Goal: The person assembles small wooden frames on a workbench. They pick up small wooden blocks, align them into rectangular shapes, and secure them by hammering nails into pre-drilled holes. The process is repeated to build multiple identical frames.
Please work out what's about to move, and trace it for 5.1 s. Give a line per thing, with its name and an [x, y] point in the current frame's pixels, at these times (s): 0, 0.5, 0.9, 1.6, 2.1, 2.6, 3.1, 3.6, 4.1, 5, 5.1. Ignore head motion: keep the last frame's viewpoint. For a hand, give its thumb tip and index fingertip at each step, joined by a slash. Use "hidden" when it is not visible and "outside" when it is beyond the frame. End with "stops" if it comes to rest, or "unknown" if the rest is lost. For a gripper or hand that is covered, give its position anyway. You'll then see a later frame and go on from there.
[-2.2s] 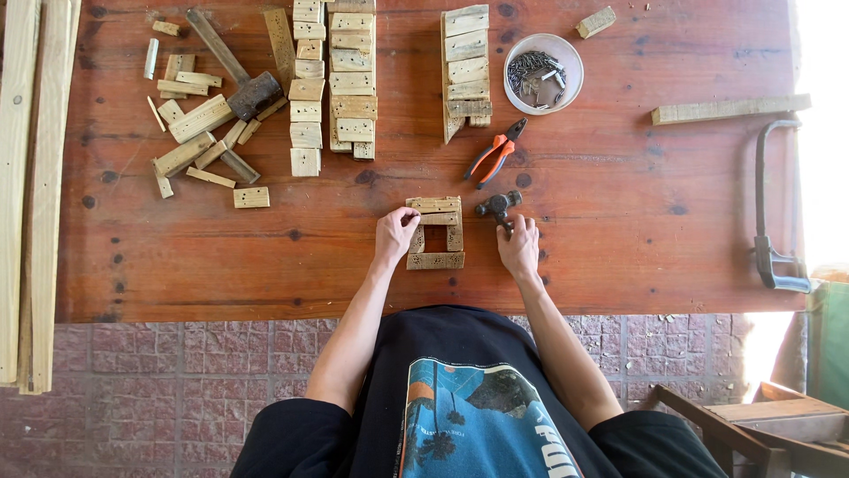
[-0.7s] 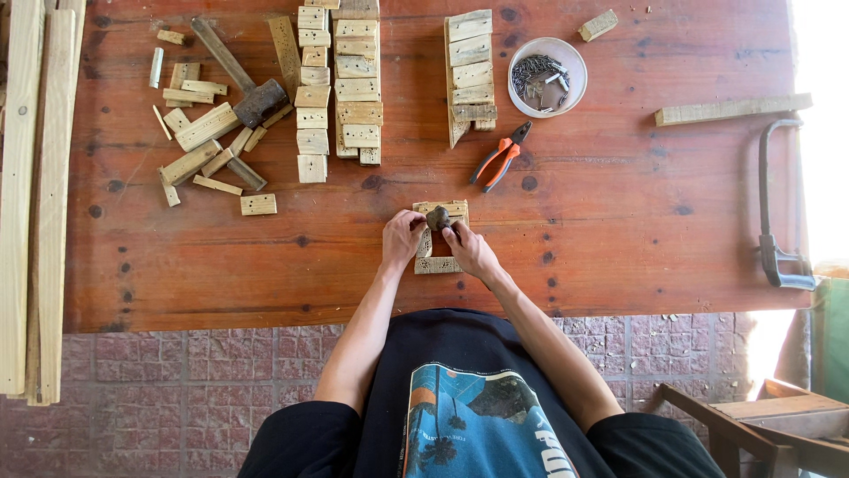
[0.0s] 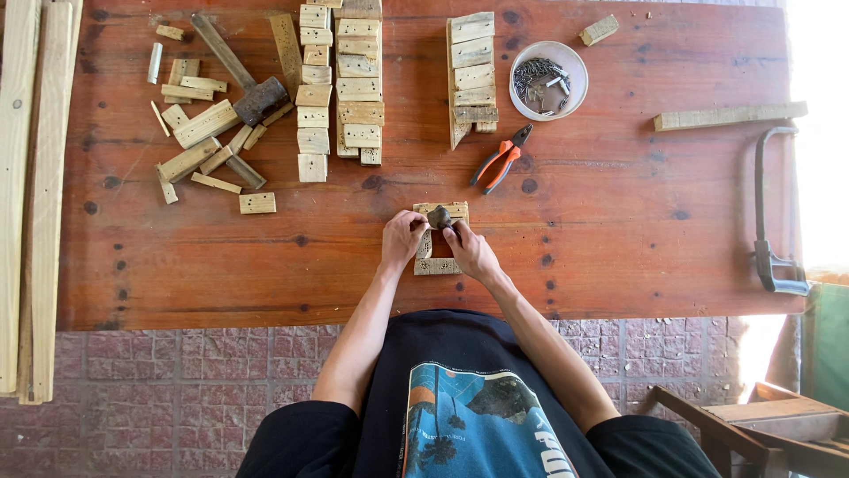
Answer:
ball-peen hammer with yellow handle: [443, 222] [438, 219] [436, 222] [424, 217] [425, 216] [422, 219] [430, 210] [427, 218] [429, 219] [507, 222] [506, 222]
left hand: [426, 226]/[426, 223] [425, 230]/[421, 222] [426, 230]/[420, 218] [426, 231]/[419, 214] [426, 233]/[417, 206] [427, 232]/[417, 207] [426, 231]/[416, 208] [428, 231]/[417, 205] [425, 230]/[417, 205] [427, 230]/[420, 200] [427, 232]/[423, 203]
right hand: [445, 229]/[450, 235] [441, 227]/[445, 233] [438, 229]/[445, 235] [430, 223]/[439, 228] [432, 223]/[442, 229] [430, 226]/[440, 229] [435, 218]/[443, 223] [431, 223]/[436, 230] [434, 225]/[438, 230] [504, 246]/[516, 228] [504, 244]/[516, 229]

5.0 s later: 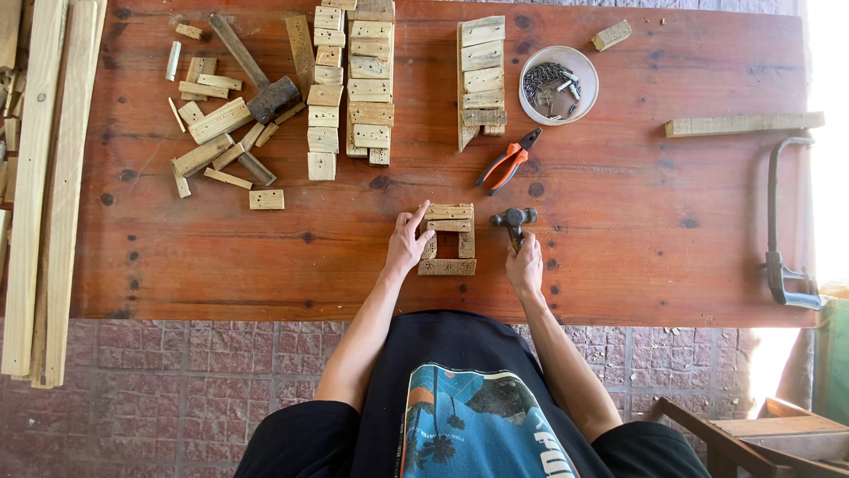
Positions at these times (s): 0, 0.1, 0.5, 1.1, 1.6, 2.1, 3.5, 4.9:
ball-peen hammer with yellow handle: [515, 226] [514, 226] [514, 228] [517, 243] stops
small thin wooden slat: [182, 183] [182, 183] [182, 183] [182, 183] [182, 183] [182, 183] [182, 183] [237, 210]
left hand: [434, 232]/[428, 201] [434, 233]/[431, 204] [434, 232]/[430, 204] [434, 233]/[419, 213] [436, 235]/[419, 221] [394, 235]/[388, 224] [219, 219]/[224, 215] [237, 229]/[225, 226]
right hand: [511, 250]/[524, 232] [511, 248]/[523, 233] [508, 249]/[524, 233] [473, 252]/[485, 232] [460, 257]/[474, 235] [419, 244]/[425, 227] [260, 192]/[263, 173] [224, 210]/[230, 209]

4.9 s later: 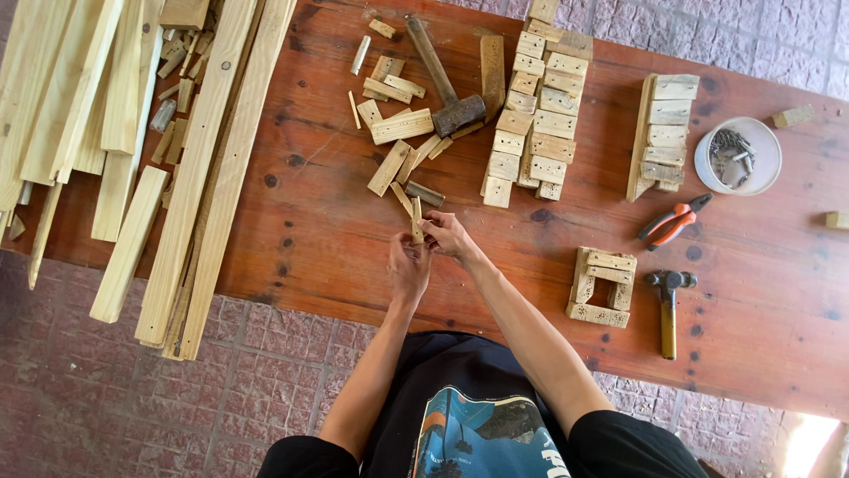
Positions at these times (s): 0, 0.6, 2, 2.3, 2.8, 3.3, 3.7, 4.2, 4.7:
small thin wooden slat: [417, 220] [500, 250] [613, 286] [612, 285] [612, 291] [612, 285] [613, 285] [614, 285] [628, 288]
left hand: [426, 243]/[412, 236] [494, 255]/[491, 243] [601, 291]/[598, 285] [601, 290]/[598, 284] [600, 295]/[599, 290] [599, 287]/[599, 284] [600, 288]/[598, 284] [600, 288]/[598, 284] [647, 266]/[639, 268]
right hand: [419, 222]/[419, 220] [514, 251]/[508, 245] [623, 298]/[638, 288] [621, 297]/[635, 290] [625, 302]/[636, 293] [625, 297]/[637, 288] [625, 297]/[637, 288] [625, 299]/[638, 288] [665, 282]/[676, 278]

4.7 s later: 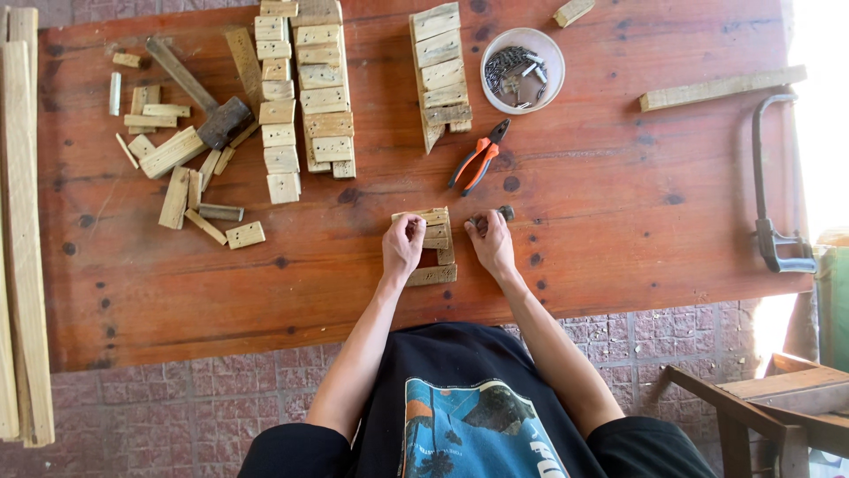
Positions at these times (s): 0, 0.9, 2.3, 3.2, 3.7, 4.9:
left hand: [424, 220]/[423, 223] [485, 122]/[484, 129] [477, 135]/[477, 143] [480, 130]/[477, 128] [459, 210]/[457, 208] [436, 244]/[437, 243]
right hand: [467, 226]/[478, 218] [507, 94]/[501, 78] [505, 95]/[509, 92] [504, 117]/[499, 118] [461, 209]/[461, 204] [476, 247]/[477, 245]

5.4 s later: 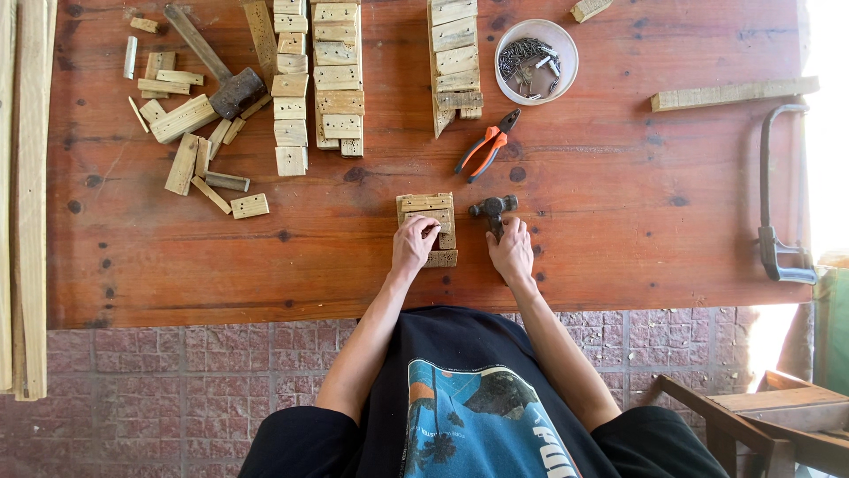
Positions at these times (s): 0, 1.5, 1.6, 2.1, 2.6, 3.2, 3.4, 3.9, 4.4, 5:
ball-peen hammer with yellow handle: [495, 214] [450, 229] [453, 227] [453, 226] [453, 228] [457, 231] [456, 236] [460, 231] [454, 234] [452, 232]
right hand: [490, 236]/[506, 224] [453, 239]/[460, 246] [456, 237]/[462, 245] [457, 238]/[462, 245] [456, 239]/[461, 246] [462, 239]/[462, 251] [463, 241]/[457, 259] [467, 238]/[466, 258] [461, 241]/[460, 254] [462, 241]/[457, 258]

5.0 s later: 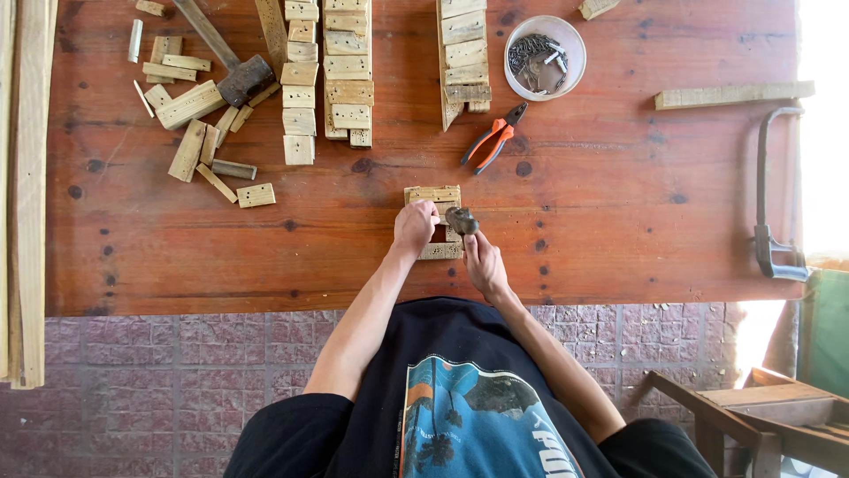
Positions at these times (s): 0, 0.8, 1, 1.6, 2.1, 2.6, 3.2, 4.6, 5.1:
ball-peen hammer with yellow handle: [463, 224] [467, 220] [469, 223] [466, 219] [459, 220] [459, 224] [495, 204] [506, 214] [506, 214]
left hand: [434, 222]/[435, 225] [430, 221]/[436, 224] [431, 221]/[435, 224] [432, 216]/[421, 181] [435, 217]/[426, 186] [435, 217]/[426, 186] [435, 218]/[425, 183] [531, 120]/[530, 119] [528, 121]/[529, 121]
right hand: [472, 233]/[466, 251] [473, 227]/[468, 249] [467, 231]/[471, 252] [463, 228]/[471, 239] [457, 228]/[464, 233] [455, 233]/[463, 237] [491, 221]/[502, 209] [571, 84]/[570, 82] [567, 72]/[564, 78]

